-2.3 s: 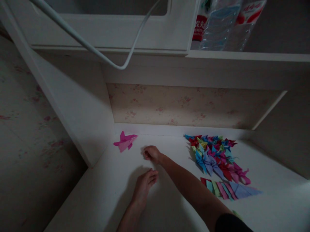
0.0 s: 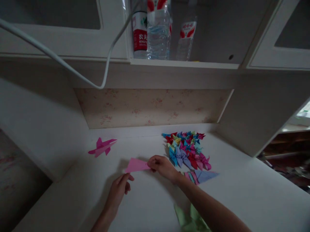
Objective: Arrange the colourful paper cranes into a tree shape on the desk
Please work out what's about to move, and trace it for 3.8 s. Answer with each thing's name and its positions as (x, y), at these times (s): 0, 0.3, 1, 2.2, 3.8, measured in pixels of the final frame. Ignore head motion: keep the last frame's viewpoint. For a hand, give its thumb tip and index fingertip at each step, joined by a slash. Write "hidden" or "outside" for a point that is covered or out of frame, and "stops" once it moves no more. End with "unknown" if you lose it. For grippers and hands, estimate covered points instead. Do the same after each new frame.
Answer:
light pink folded paper plane: (137, 166) (157, 173) (160, 177) (162, 177) (203, 161)
left hand: (132, 172)/(133, 180) (146, 171)/(150, 181) (155, 176)/(154, 186) (155, 177)/(154, 184) unknown
right hand: (149, 163)/(148, 165) (170, 173)/(169, 176) (170, 176)/(170, 178) (174, 172)/(174, 170) (217, 158)/(215, 159)

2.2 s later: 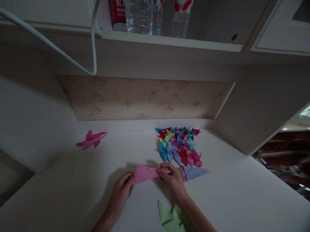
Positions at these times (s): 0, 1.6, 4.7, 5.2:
light pink folded paper plane: (146, 173) (192, 158) (199, 172) (199, 172)
light pink folded paper plane: (91, 142) (91, 142) (91, 143) (93, 148)
right hand: (158, 170)/(160, 167) (207, 156)/(205, 157) unknown

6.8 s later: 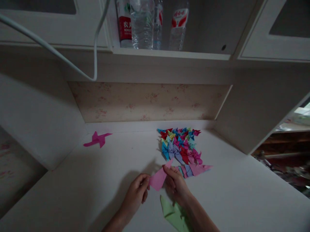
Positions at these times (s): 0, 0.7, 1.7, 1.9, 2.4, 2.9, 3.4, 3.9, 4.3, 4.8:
light pink folded paper plane: (159, 177) (156, 173) (157, 179) (158, 179) (159, 180) (158, 181) (152, 172) (205, 166) (206, 167) (208, 169)
left hand: (150, 177)/(151, 183) (151, 179)/(145, 165) (150, 177)/(150, 182) (150, 176)/(150, 182) (152, 179)/(151, 181) (150, 180)/(150, 183) (145, 176)/(143, 178) (196, 162)/(197, 163) (199, 164)/(199, 165) (199, 161)/(197, 161)
right hand: (165, 166)/(167, 175) (162, 169)/(162, 163) (165, 167)/(161, 167) (165, 166)/(162, 167) (165, 167)/(162, 167) (165, 168)/(162, 170) (171, 165)/(163, 168) (161, 177)/(159, 184) stops

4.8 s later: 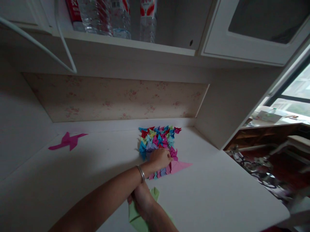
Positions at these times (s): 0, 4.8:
left hand: (171, 159)/(171, 160) (99, 174)/(105, 178)
right hand: (129, 177)/(127, 186) (93, 175)/(89, 193)

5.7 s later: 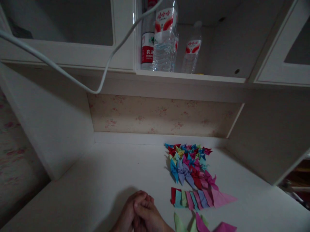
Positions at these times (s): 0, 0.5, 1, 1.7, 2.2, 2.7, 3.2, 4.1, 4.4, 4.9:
left hand: (146, 193)/(148, 201) (142, 189)/(143, 202) (141, 190)/(139, 201) (141, 190)/(138, 201) (143, 188)/(142, 202) (143, 188)/(143, 201) (143, 189)/(144, 202) (143, 190)/(145, 199) stops
right hand: (138, 202)/(135, 215) (138, 197)/(130, 204) (139, 197)/(128, 201) (140, 197)/(126, 201) (138, 196)/(128, 203) stops

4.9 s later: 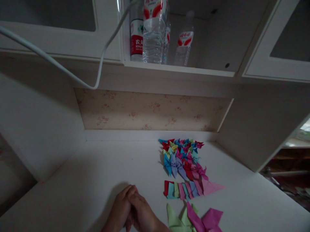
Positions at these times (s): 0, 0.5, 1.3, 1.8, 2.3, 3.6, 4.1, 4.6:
light pink folded paper plane: (210, 188) (210, 188) (210, 188) (210, 188) (210, 188) (210, 188) (197, 197) (187, 209)
magenta paper pinwheel: (205, 223) (205, 223) (205, 223) (209, 229) (209, 231) (113, 153) (112, 156) (112, 156)
light green paper pinwheel: (181, 221) (181, 221) (181, 221) (182, 223) (182, 220) (91, 160) (93, 163) (93, 163)
bunch of multicoloured folded paper planes: (181, 190) (181, 190) (181, 190) (181, 190) (181, 190) (181, 190) (185, 195) (176, 208)
left hand: (136, 186)/(138, 193) (136, 186)/(138, 192) (131, 187)/(132, 190) outside outside (112, 160)/(115, 155) (181, 205)/(180, 188) (166, 227)/(175, 208)
right hand: (131, 192)/(123, 200) (131, 192)/(124, 200) (131, 208)/(132, 217) outside outside (205, 200)/(197, 188) (203, 203)/(196, 191) (196, 216)/(183, 199)

